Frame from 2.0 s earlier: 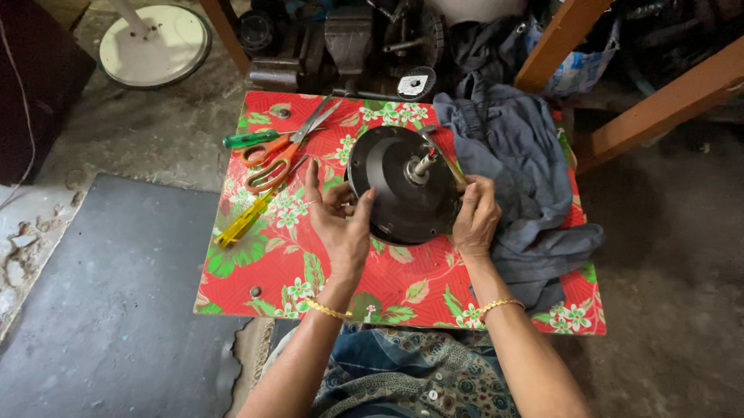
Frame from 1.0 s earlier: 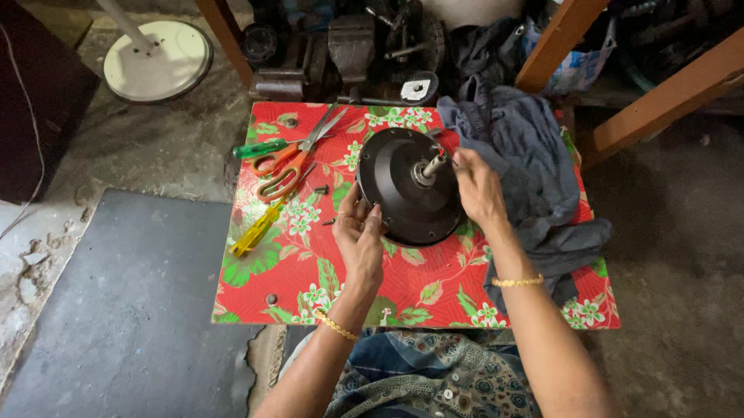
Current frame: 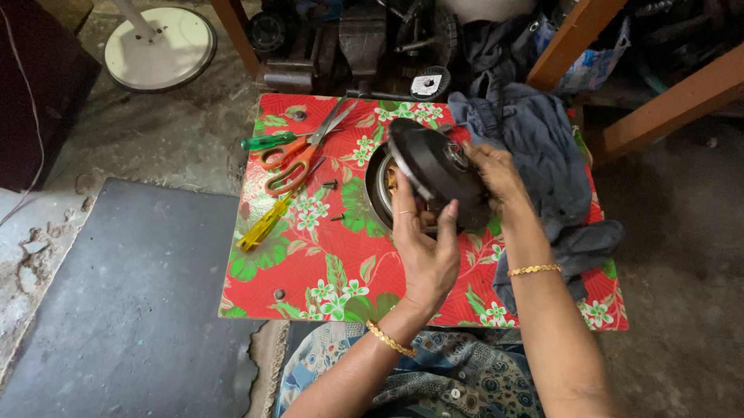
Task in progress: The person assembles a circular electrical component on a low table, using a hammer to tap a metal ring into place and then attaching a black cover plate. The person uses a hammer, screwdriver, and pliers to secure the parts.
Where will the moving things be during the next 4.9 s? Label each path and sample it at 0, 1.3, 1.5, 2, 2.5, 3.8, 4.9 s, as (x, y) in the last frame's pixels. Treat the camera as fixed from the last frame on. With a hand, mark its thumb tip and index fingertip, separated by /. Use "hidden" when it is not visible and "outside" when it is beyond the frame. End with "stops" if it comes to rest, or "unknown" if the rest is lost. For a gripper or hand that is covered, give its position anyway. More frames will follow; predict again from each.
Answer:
black round motor cover plate: (438, 166) (431, 180) (430, 182) (425, 183) (425, 184) (421, 191) (419, 188)
round motor body with copper windings and shaft: (409, 192) (409, 192) hidden hidden hidden (429, 189) (425, 178)
left hand: (451, 203)/(402, 164) (381, 183)/(373, 172) (380, 186)/(371, 172) (380, 198)/(369, 182) (376, 181)/(358, 172) (365, 181)/(363, 156) (371, 179)/(362, 154)
right hand: (466, 146)/(460, 154) (471, 177)/(485, 180) (465, 185)/(479, 186) (460, 186)/(475, 177) (460, 182)/(475, 169) (477, 175)/(474, 157) (483, 182)/(475, 172)

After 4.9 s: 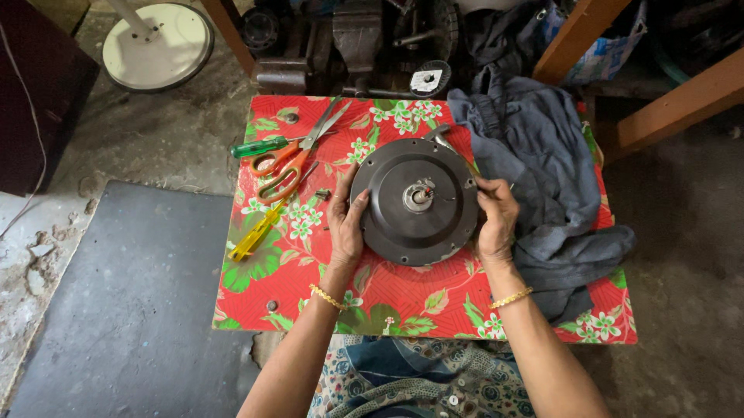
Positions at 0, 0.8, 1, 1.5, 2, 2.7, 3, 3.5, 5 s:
right hand: (483, 193)/(475, 183) (488, 188)/(482, 167) (493, 187)/(480, 175) (490, 185)/(478, 184) (482, 186)/(480, 191) (482, 186)/(478, 185) (481, 187)/(477, 186) (479, 189)/(478, 171) (424, 136)/(439, 152)

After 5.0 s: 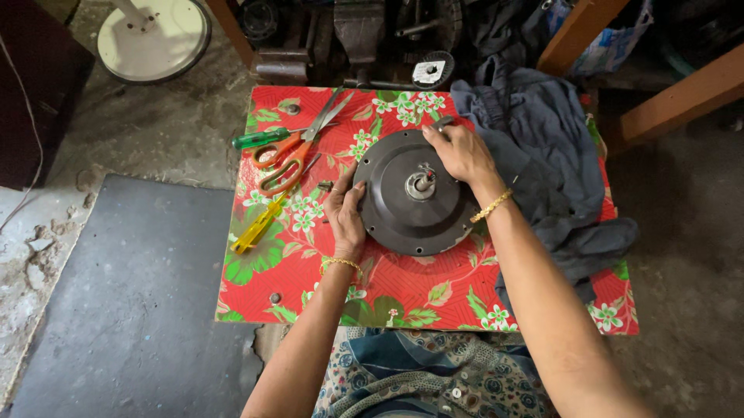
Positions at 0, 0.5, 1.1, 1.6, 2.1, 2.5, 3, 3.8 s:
left hand: (357, 187)/(355, 163) (355, 178)/(353, 163) (358, 171)/(351, 178) (360, 170)/(352, 172) (361, 170)/(354, 174) (361, 169)/(353, 174) (361, 168)/(355, 172) (362, 171)/(356, 167)

